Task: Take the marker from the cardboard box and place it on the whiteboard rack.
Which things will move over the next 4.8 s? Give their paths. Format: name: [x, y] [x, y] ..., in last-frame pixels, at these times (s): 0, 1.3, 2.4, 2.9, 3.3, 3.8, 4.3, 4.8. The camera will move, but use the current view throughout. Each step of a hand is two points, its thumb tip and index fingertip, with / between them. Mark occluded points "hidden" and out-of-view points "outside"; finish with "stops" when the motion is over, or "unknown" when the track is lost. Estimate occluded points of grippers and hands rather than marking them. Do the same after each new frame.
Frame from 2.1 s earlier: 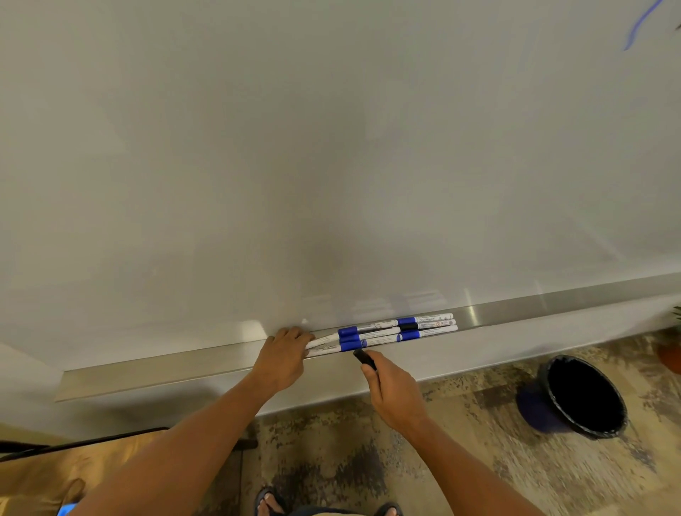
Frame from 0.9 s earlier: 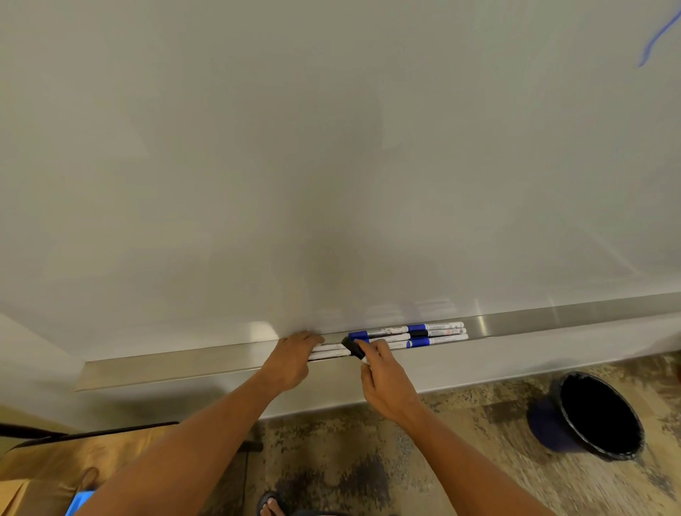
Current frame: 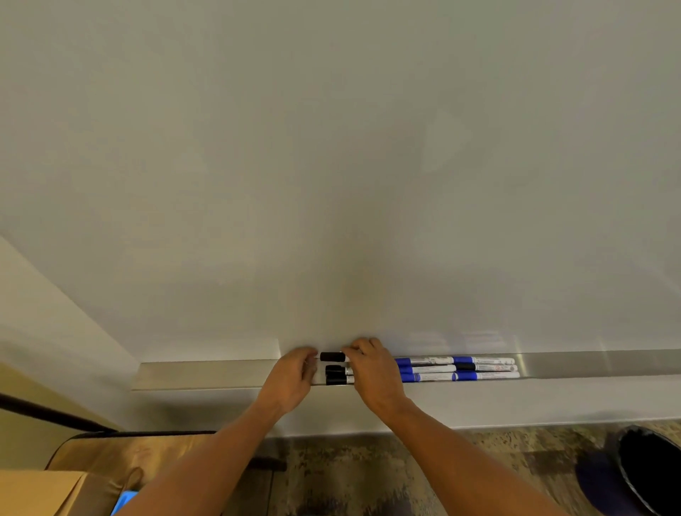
white marker with black cap: [344, 356] [353, 360] [361, 362] stops
red whiteboard eraser: hidden [167, 493] [167, 493] [167, 493] [167, 493] [186, 491] [187, 497] [199, 492]
left hand: [312, 363]/[318, 353] [328, 379]/[331, 359] [301, 425]/[295, 400] outside/[213, 491] outside outside outside outside
right hand: [353, 382]/[345, 359] [359, 382]/[357, 365] [340, 413]/[328, 389] [280, 477]/[261, 446] [213, 503]/[196, 464] [175, 478]/[169, 440] [169, 500]/[163, 470] [176, 490]/[185, 483]

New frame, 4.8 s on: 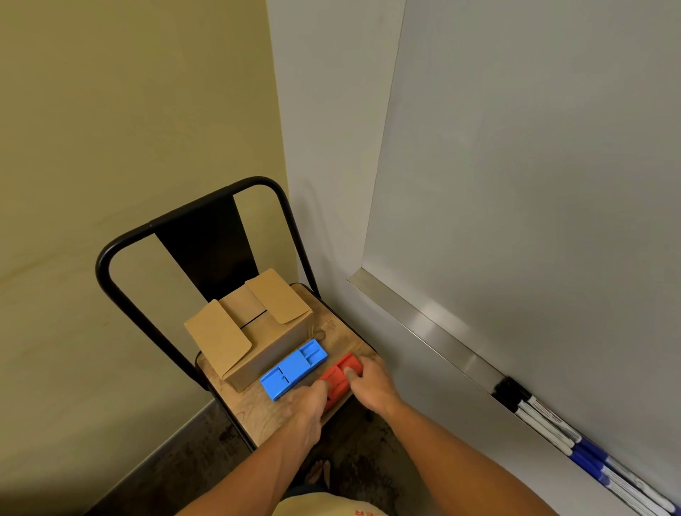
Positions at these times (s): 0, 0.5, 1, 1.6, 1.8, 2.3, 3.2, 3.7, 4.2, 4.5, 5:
red whiteboard eraser: [337, 380] [358, 361] [400, 345] [444, 340] [453, 344] [457, 355] [469, 359] stops
left hand: [332, 379]/[312, 392] [350, 372]/[323, 379] [393, 356]/[376, 347] [438, 337]/[441, 330] [444, 335]/[447, 330] [453, 342]/[453, 340] [445, 345]/[433, 326] [363, 353]/[357, 339] [275, 381]/[269, 369] [269, 391]/[256, 382] [274, 392]/[268, 386]
right hand: [345, 367]/[349, 367] [379, 359]/[382, 351] [440, 369]/[439, 361] [470, 363]/[487, 349] [469, 363]/[474, 354] [456, 368]/[465, 361] [453, 369]/[472, 352] [402, 363]/[411, 338] [331, 364]/[336, 343] [308, 367]/[323, 336] [298, 374]/[309, 352]

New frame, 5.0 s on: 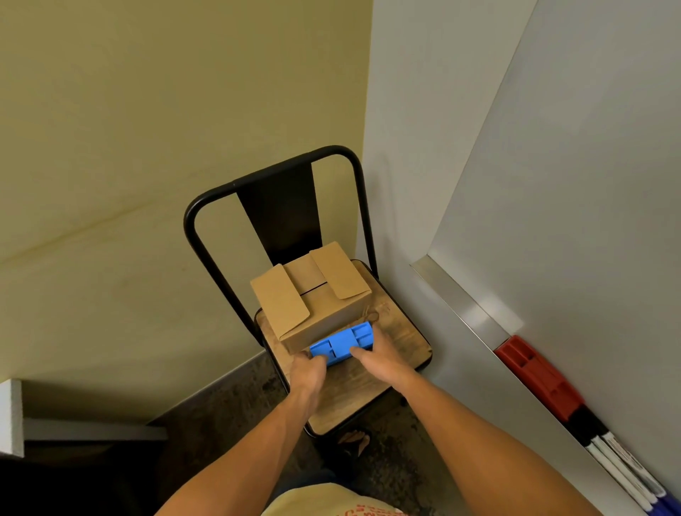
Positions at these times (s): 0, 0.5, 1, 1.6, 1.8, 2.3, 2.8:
blue whiteboard eraser: [342, 343] [379, 325] [438, 293] [460, 308] [463, 313] [470, 318] [468, 318]
left hand: [323, 362]/[318, 355] [358, 347]/[350, 327] [413, 295]/[415, 272] [444, 291]/[442, 278] [452, 295]/[446, 285] [455, 309]/[457, 289] [459, 318]/[456, 291]
right hand: [348, 350]/[360, 331] [397, 333]/[409, 320] [451, 315]/[471, 301] [464, 327]/[499, 307] [460, 332]/[495, 314] [459, 338]/[498, 317] [469, 337]/[502, 317]

